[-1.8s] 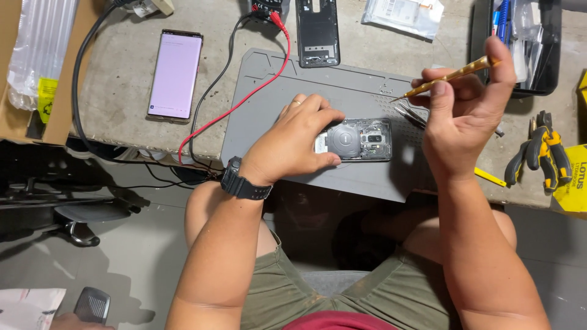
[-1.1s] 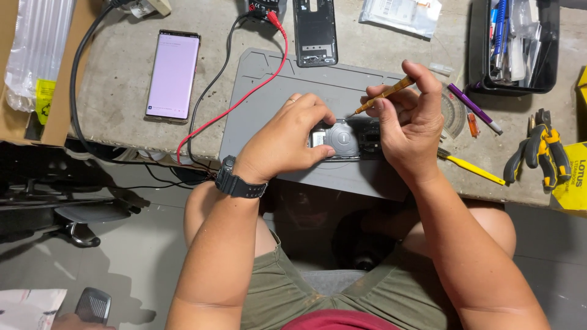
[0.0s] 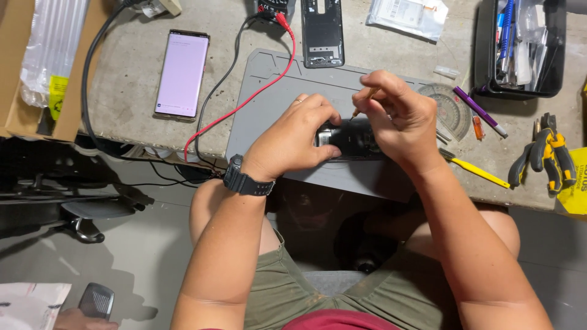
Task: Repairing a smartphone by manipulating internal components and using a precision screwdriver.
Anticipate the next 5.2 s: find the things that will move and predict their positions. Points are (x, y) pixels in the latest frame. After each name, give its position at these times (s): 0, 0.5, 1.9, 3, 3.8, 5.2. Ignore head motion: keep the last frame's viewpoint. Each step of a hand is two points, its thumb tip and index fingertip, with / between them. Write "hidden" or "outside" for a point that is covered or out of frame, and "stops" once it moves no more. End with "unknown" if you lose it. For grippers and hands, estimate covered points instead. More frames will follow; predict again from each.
gold precision screwdriver: (364, 101) (364, 103) (365, 101) (373, 97) (417, 83) (475, 78)
left hand: (336, 156)/(335, 128) (342, 149)/(340, 122) (367, 124)/(347, 115) (352, 119)/(349, 122) (351, 120)/(345, 125) (383, 85)/(395, 81)
right hand: (364, 98)/(363, 80) (361, 101)/(360, 78) (367, 97)/(361, 75) (378, 100)/(383, 63) (418, 82)/(443, 44) (475, 76)/(513, 41)

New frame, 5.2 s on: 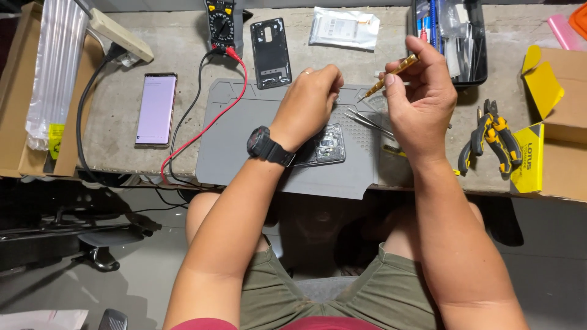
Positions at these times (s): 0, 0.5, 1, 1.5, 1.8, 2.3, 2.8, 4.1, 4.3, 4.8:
gold precision screwdriver: (389, 76) (377, 82) (311, 110) (304, 115) (296, 119) (284, 119) (286, 122) (288, 117) (291, 116) (303, 111)
left hand: (328, 93)/(336, 89) (314, 93)/(315, 87) (275, 121)/(281, 114) (284, 127)/(291, 120) (290, 132)/(296, 122) (302, 135)/(282, 135) (299, 139)/(294, 128) (291, 133)/(289, 124) (281, 127)/(288, 123) (284, 129)/(290, 126)
right hand: (391, 75)/(408, 41) (381, 79)/(396, 48) (309, 112)/(318, 81) (303, 115)/(309, 85) (291, 118)/(293, 94) (284, 120)/(266, 104) (287, 119)/(272, 104) (290, 119)/(279, 93) (288, 119)/(286, 91) (300, 111)/(307, 75)

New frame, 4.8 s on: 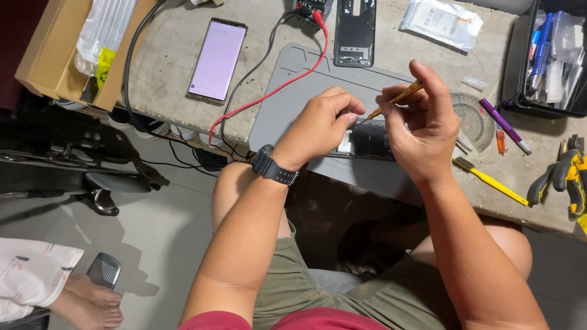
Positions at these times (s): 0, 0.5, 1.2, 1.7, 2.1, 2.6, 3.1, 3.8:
gold precision screwdriver: (393, 101) (396, 102) (378, 81) (367, 79) stops
metal tweezers: (462, 144) (462, 144) (439, 116) (369, 133) (364, 129) (380, 134) (441, 106) (447, 118)
left hand: (353, 115)/(362, 114) (371, 121)/(381, 110) (365, 100)/(367, 95) (352, 97)/(355, 95) (351, 97)/(355, 95) (352, 98)/(356, 96) stops
right hand: (385, 100)/(416, 64) (389, 102)/(416, 73) (436, 123)/(440, 114) (380, 135)/(372, 133) (378, 134)/(370, 132) (377, 130)/(370, 128) (435, 102)/(427, 94) (442, 128)/(430, 114)

